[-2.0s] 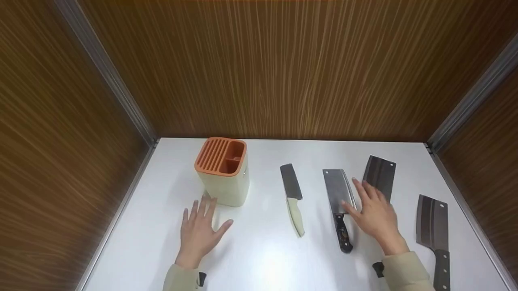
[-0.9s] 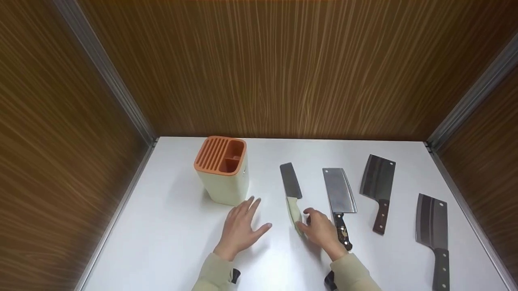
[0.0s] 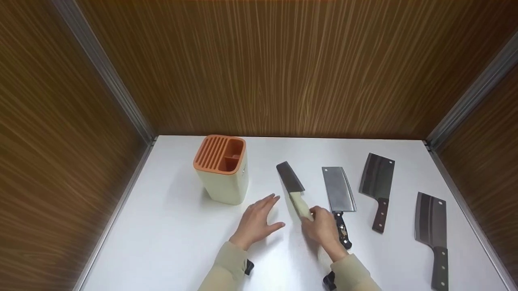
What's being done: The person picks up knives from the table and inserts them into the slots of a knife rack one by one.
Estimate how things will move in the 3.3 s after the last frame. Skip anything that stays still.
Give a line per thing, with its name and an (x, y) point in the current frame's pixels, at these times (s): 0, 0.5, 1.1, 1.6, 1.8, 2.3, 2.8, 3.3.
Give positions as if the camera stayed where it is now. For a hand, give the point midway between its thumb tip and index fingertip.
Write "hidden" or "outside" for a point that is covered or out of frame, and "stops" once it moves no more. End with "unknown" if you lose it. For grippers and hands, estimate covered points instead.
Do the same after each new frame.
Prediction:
small knife with pale green handle: (295, 192) (300, 184) (305, 181) (301, 183) (298, 183) (293, 183) (288, 182) (273, 179)
left hand: (285, 207) (289, 200) (295, 185) (302, 178) (305, 176) (306, 174) (299, 172) (280, 160)
right hand: (311, 213) (321, 191) (319, 169) (310, 166) (305, 168) (298, 167) (296, 167) (296, 172)

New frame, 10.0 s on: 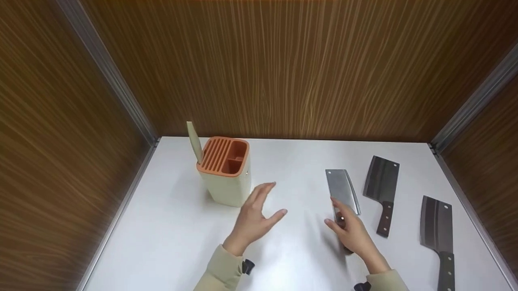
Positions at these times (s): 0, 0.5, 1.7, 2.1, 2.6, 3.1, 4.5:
silver cleaver with black handle: (345, 199) (345, 199) (351, 197) (357, 187) (354, 182) (337, 188) (297, 192)
left hand: (285, 193) (294, 203) (305, 210) (315, 206) (325, 197) (323, 187) (314, 171)
right hand: (333, 207) (345, 218) (370, 223) (382, 201) (381, 170) (357, 163) (306, 161)

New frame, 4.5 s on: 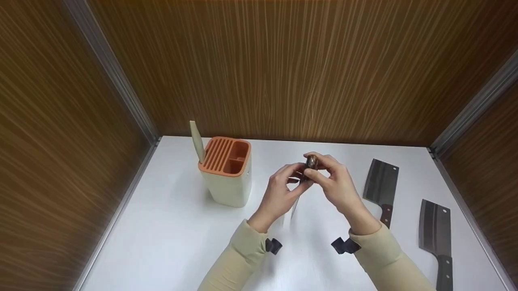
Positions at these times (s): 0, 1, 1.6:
silver cleaver with black handle: (299, 192) (299, 171) (283, 179)
left hand: (315, 172) (309, 169) (293, 159)

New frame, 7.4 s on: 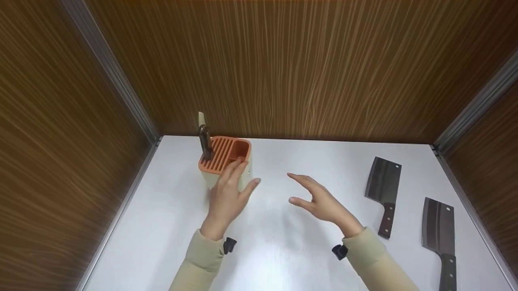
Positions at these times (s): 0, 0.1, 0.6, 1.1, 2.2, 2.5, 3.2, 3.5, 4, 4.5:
dark cleaver with reddish-brown handle: (384, 191) (384, 191) (384, 191) (384, 191) (384, 191) (384, 190) (378, 190) (374, 189) (369, 187) (356, 182)
left hand: (258, 168) (265, 171) (294, 191) (308, 203) (328, 224) unknown
right hand: (293, 185) (297, 186) (324, 190) (354, 195) (390, 216) (390, 219) (379, 213) (368, 208) (358, 200) (352, 193)

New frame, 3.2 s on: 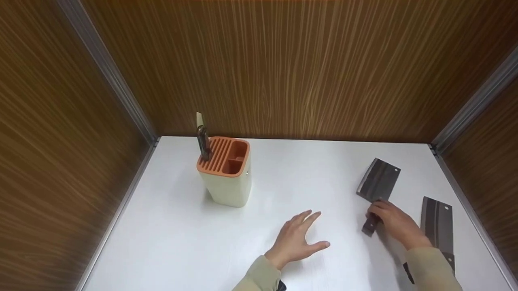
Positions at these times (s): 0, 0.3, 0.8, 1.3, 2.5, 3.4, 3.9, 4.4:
dark cleaver with reddish-brown handle: (377, 190) (373, 189) (368, 187) (355, 182) (324, 193) (306, 196) (299, 194) (296, 180)
left hand: (329, 224) (332, 223) (339, 211) (339, 201) (328, 181) (318, 174) (313, 171) (306, 168)
right hand: (378, 212) (366, 207) (356, 199) (351, 193) (325, 185) (309, 180) (303, 177) (300, 177)

